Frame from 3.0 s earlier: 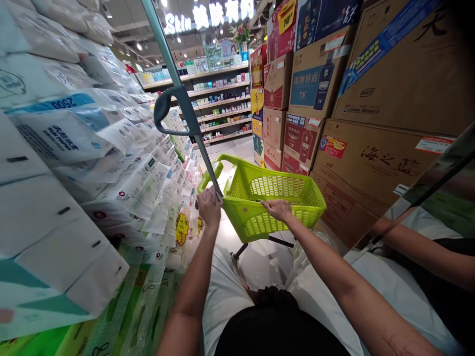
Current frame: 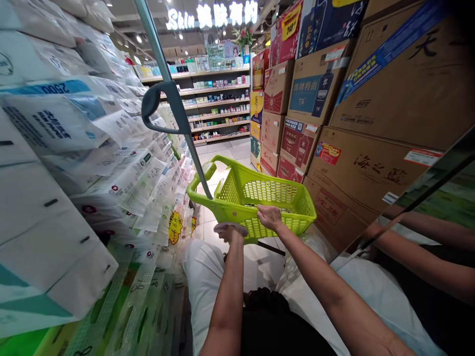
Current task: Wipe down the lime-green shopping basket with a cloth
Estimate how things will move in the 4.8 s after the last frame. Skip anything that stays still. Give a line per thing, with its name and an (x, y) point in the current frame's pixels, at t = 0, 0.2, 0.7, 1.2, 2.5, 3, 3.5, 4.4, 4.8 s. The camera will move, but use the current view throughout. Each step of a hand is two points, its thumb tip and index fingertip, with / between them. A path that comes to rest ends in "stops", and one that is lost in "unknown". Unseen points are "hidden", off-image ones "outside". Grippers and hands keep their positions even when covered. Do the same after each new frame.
pale purple cloth: (231, 228) (232, 216) (236, 226) (233, 224) hidden (218, 217) (222, 209) (224, 212) (241, 213)
left hand: (236, 220)/(231, 216) (233, 218)/(223, 218) (245, 225)/(231, 225) (237, 229)/(231, 227) unknown
right hand: (260, 212)/(260, 213) (260, 213)/(261, 215) (261, 214)/(260, 215) (261, 216)/(260, 215) (259, 213)/(260, 215) (260, 215)/(260, 216) (260, 215)/(261, 217) (265, 220)/(262, 216) (284, 219)/(281, 216)

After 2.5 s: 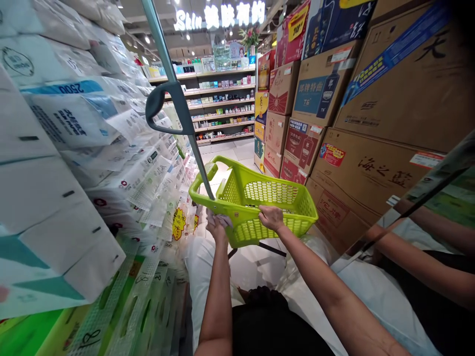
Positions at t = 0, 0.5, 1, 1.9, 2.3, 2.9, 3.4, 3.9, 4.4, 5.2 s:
lime-green shopping basket cart: (255, 200) (254, 200) (255, 199) (253, 200) (254, 199) (248, 201) (244, 200) (245, 200) (247, 201) (250, 207)
pale purple cloth: hidden (220, 214) (224, 207) (226, 209) (243, 211) (239, 211) (271, 221) (264, 221) (217, 203) (206, 197)
right hand: (261, 213)/(262, 214) (262, 214)/(262, 215) (262, 215)/(262, 216) (266, 220)/(264, 216) (286, 219)/(282, 215) (300, 222)/(290, 220) (304, 225)/(291, 213) (300, 225)/(290, 213) (289, 227)/(288, 236) (279, 240)/(282, 249)

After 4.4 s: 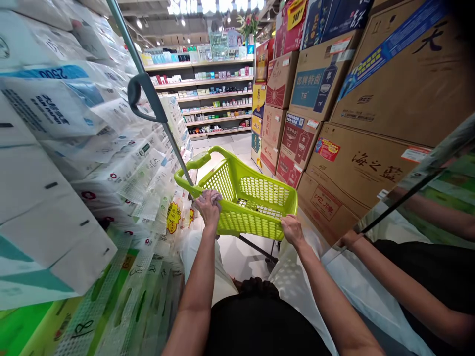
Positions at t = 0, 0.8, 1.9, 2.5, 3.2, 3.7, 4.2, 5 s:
lime-green shopping basket cart: (241, 196) (243, 202) (245, 197) (245, 201) (246, 206) (245, 208) (241, 213) (244, 216)
pale purple cloth: (211, 198) (200, 192) (207, 189) (204, 166) (210, 163) (215, 167) (212, 168) (218, 167)
left hand: (214, 203)/(213, 193) (200, 195)/(201, 185) (206, 190)/(207, 180) (206, 169)/(208, 163) (218, 169)/(221, 164) (216, 170)/(219, 168) (214, 174)/(216, 170) (220, 174)/(222, 168)
right hand: (281, 221)/(280, 230) (272, 234)/(274, 243) (231, 209)/(231, 209) (224, 215)/(220, 207) (218, 220)/(215, 210) (214, 205)/(218, 200) (241, 175)/(245, 167) (255, 165)/(256, 156)

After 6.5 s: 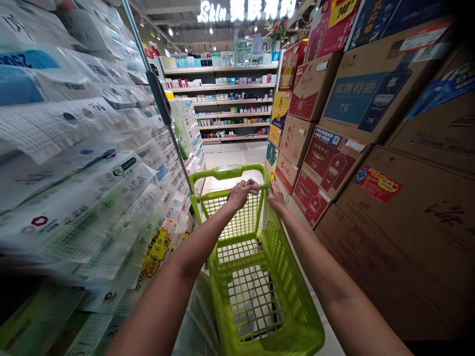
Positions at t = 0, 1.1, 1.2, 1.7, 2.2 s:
pale purple cloth: (250, 186) (264, 188) (259, 192) (249, 205) (246, 211)
left hand: (242, 193)/(252, 187) (261, 192)/(269, 186) (262, 197)/(269, 192) (256, 212)/(266, 211) (256, 216)/(262, 214)
right hand: (267, 189)/(268, 177) (273, 170)/(269, 162) (273, 170)/(269, 162) (265, 171)/(260, 163) (265, 171)/(261, 163)

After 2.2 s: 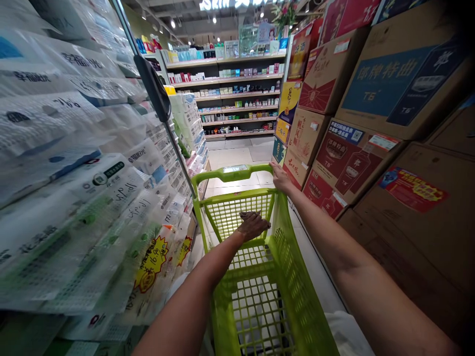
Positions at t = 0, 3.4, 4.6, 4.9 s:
lime-green shopping basket cart: (251, 262) (264, 266) (261, 270) (255, 271)
pale purple cloth: (251, 218) (270, 194) (220, 190) (211, 194)
left hand: (262, 223)/(269, 221) (270, 196)/(271, 186) (216, 202)/(223, 194) (207, 209)/(212, 197)
right hand: (273, 173)/(268, 164) (287, 170)/(283, 162) (278, 189)/(273, 181) (265, 202)/(256, 187)

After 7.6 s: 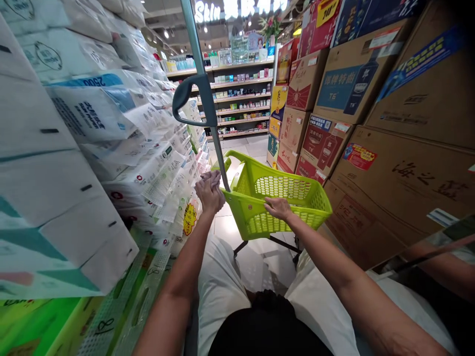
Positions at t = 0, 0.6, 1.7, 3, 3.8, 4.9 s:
lime-green shopping basket cart: (267, 198) (278, 193) (283, 190) (274, 193) stops
pale purple cloth: hidden (239, 199) (240, 191) (304, 159) (290, 169) (282, 194)
right hand: (265, 205)/(267, 206) (269, 192)/(268, 203) (283, 191)/(277, 197) (282, 225)/(295, 207) (280, 224)/(288, 209) (287, 224)/(294, 207)

